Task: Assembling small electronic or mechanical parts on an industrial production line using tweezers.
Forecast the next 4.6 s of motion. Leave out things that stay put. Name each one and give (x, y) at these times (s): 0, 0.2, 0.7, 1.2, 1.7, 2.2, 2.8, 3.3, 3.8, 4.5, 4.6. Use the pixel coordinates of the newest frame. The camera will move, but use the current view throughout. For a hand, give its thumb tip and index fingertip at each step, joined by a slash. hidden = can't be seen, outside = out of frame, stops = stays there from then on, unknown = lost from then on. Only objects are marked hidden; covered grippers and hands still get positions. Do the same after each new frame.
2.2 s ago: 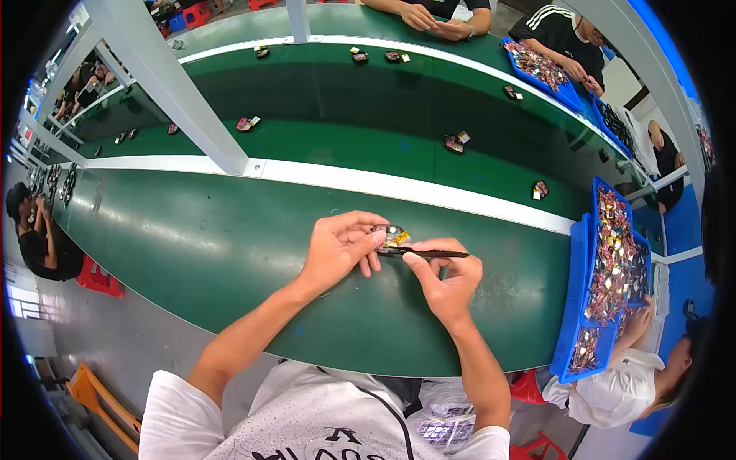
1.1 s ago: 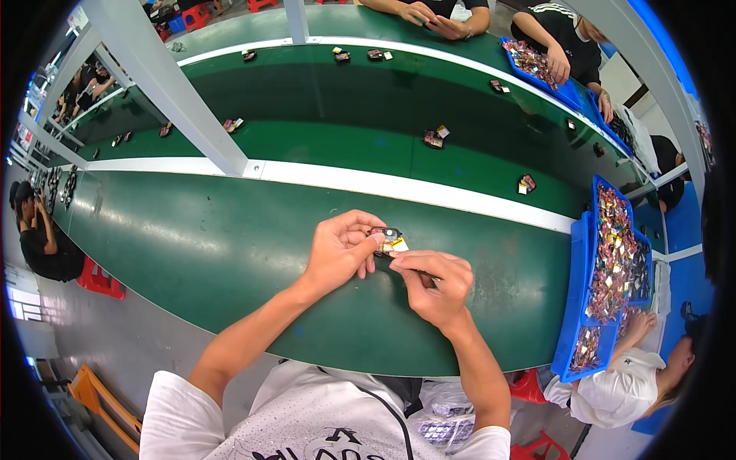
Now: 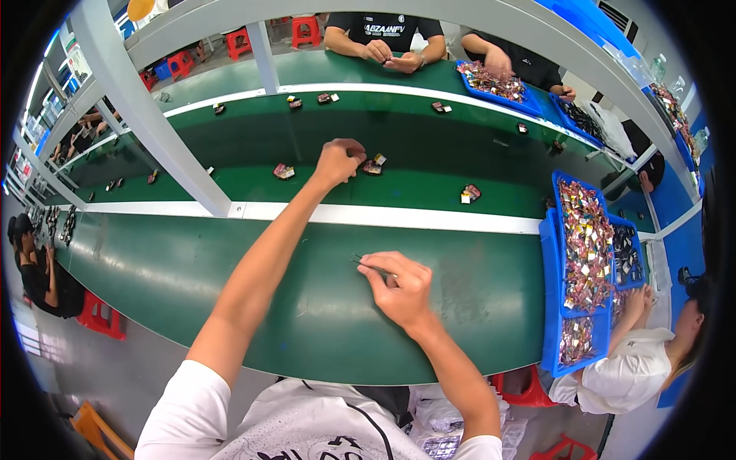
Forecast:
black tweezers: (375, 267) (376, 267) (408, 255) (412, 260) (423, 258) (434, 255) (446, 260) (453, 257) (458, 254) (462, 266) (462, 270)
small black electronic module with battery: (374, 164) (370, 165) (360, 224) (371, 255) (390, 249) (406, 249) (423, 245) (435, 244) (444, 244) (454, 241) (454, 243)
left hand: (363, 157)/(363, 153) (365, 161)/(361, 159) (349, 218)/(349, 219) (369, 256)/(369, 251) (381, 253)/(380, 248) (392, 253)/(392, 247) (403, 248)/(407, 245) (414, 252)/(416, 243) (420, 254)/(421, 245) (426, 250)/(426, 241) (428, 251)/(427, 242)
right hand: (366, 265)/(369, 263) (368, 265)/(370, 262) (390, 257)/(396, 254) (398, 263)/(403, 259) (409, 261)/(415, 256) (421, 259)/(424, 254) (431, 261)/(435, 257) (437, 259)/(442, 256) (443, 259)/(447, 253) (446, 265)/(452, 263) (446, 266)/(451, 266)

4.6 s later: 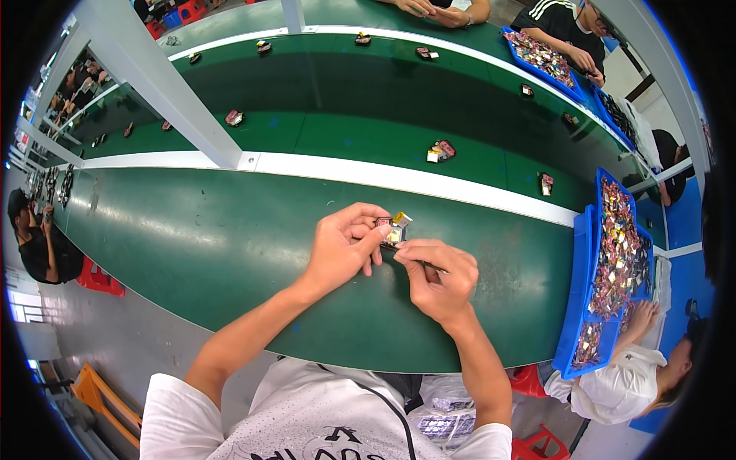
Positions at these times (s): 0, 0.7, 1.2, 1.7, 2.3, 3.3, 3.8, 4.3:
black tweezers: (421, 260) (452, 236) (437, 236) (432, 240) (444, 235) (439, 233) (442, 234) (440, 244)
small black electronic module with battery: (392, 231) (398, 175) (276, 116) stops
small black electronic module with battery: (440, 151) (440, 151) (440, 151) (397, 153) (389, 225) (402, 225) (405, 229) (407, 231)
left hand: (386, 229)/(389, 218) (379, 167)/(381, 165) (418, 136)/(429, 129) (387, 140)/(390, 134) (375, 216)/(378, 207) (392, 225)/(397, 214) (393, 222)/(399, 217) (393, 219)/(405, 219)
right hand: (402, 251)/(406, 253) (438, 232)/(445, 228) (421, 234)/(430, 228) (416, 238)/(425, 232) (427, 237)/(434, 231) (424, 236)/(430, 228) (425, 236)/(431, 230) (422, 242)/(427, 237)

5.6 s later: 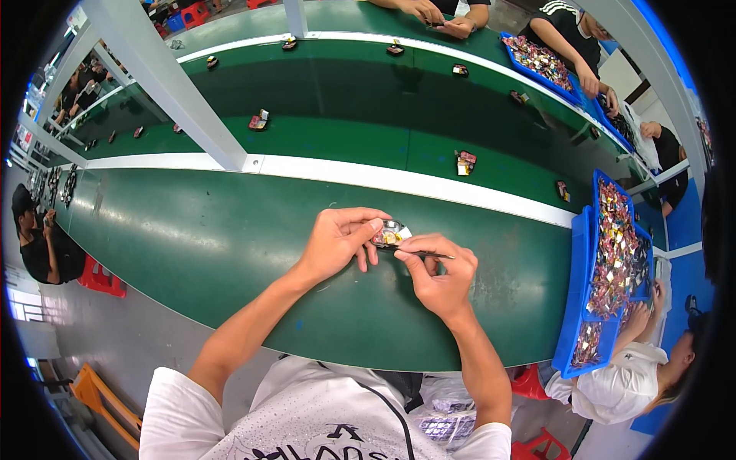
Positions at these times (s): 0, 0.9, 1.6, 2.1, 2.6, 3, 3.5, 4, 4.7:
black tweezers: (421, 253) (436, 239) (430, 245) (450, 237) (445, 241) (445, 238) (446, 235) (445, 236) (448, 245)
small black electronic module with battery: (391, 233) (366, 131) (345, 123) stops
small black electronic module with battery: (465, 162) (465, 162) (472, 174) (424, 217) (425, 229) stops
left hand: (378, 221)/(390, 219) (345, 125)/(343, 119) (446, 154)/(443, 151) (390, 195)/(389, 198) (403, 220)/(405, 217) (402, 218)/(403, 215) (403, 218)/(405, 217) (401, 217)/(404, 219) (403, 220)/(413, 217)
right hand: (403, 250)/(408, 245) (420, 236)/(425, 232) (421, 243)/(427, 241) (432, 238)/(440, 232) (430, 241)/(436, 238) (431, 238)/(437, 235) (432, 237)/(438, 230) (430, 239)/(436, 232) (431, 241)/(435, 238)

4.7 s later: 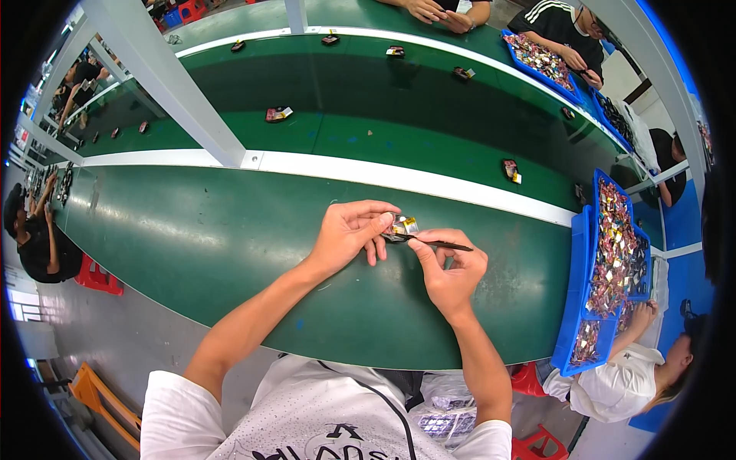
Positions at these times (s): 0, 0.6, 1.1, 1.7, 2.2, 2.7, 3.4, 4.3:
black tweezers: (434, 243) (431, 245) (431, 241) (425, 253) (417, 260) (422, 245) (412, 255) (427, 253)
small black electronic module with battery: (400, 228) (400, 227) (399, 225) (400, 228) (401, 232) (404, 217) (310, 110) (310, 110)
small black electronic module with battery: (512, 171) (512, 171) (512, 171) (512, 171) (512, 171) (512, 171) (512, 171) (412, 238)
left hand: (387, 216)/(398, 213) (387, 218)/(397, 209) (389, 221)/(397, 208) (389, 223)/(398, 210) (396, 228)/(398, 216) (396, 210)/(398, 204) (448, 135)/(446, 127) (400, 218)/(398, 218)
right hand: (416, 238)/(420, 235) (412, 240)/(419, 236) (413, 239)/(420, 234) (407, 246)/(413, 246) (408, 251)/(407, 252) (415, 242)/(418, 241) (407, 252)/(413, 248) (418, 252)/(426, 247)

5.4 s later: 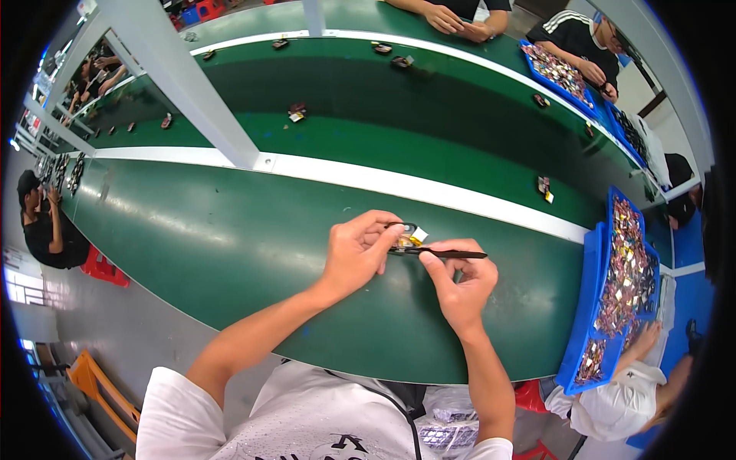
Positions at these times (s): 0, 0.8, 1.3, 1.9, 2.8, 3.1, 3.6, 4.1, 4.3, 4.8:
black tweezers: (444, 253) (443, 247) (442, 247) (437, 259) (430, 258) (428, 256) (422, 256) (416, 267) (412, 267) (415, 260)
right hand: (427, 253)/(435, 248) (426, 250)/(432, 243) (426, 248)/(431, 242) (418, 253)/(421, 251) (412, 252)/(419, 250) (410, 252)/(417, 247) (407, 253)/(414, 246) (403, 258)/(405, 257) (401, 257)/(402, 259) (403, 251)/(405, 252)

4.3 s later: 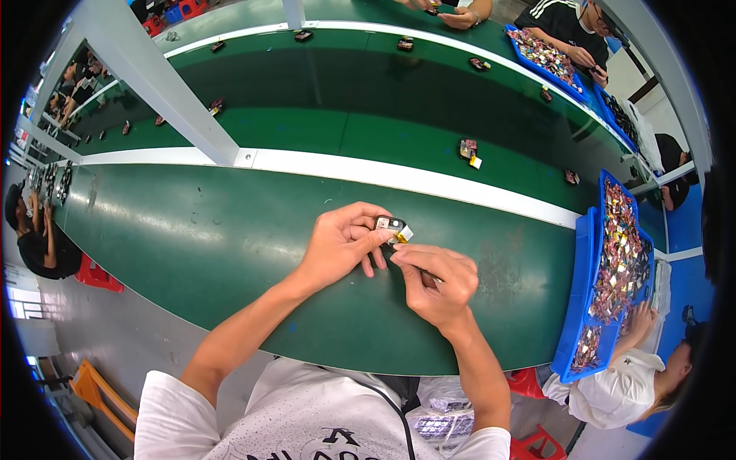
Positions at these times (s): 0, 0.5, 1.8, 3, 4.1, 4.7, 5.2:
black tweezers: (414, 263) (416, 255) (414, 252) (431, 236) (432, 237) (429, 245) (428, 241)
small black electronic module with battery: (392, 231) (417, 245) (253, 118) stops
small black electronic module with battery: (469, 151) (469, 151) (440, 152) (395, 226) stops
left hand: (385, 229)/(390, 220) (387, 215)/(386, 210) (435, 140)/(428, 136) (380, 215)/(379, 209) (384, 218)/(394, 214) stops
right hand: (402, 253)/(403, 256) (403, 246)/(406, 247) (407, 248)/(412, 247) (414, 238)/(421, 231) (415, 239)/(422, 232) (408, 242)/(415, 237) (408, 241)/(415, 235)

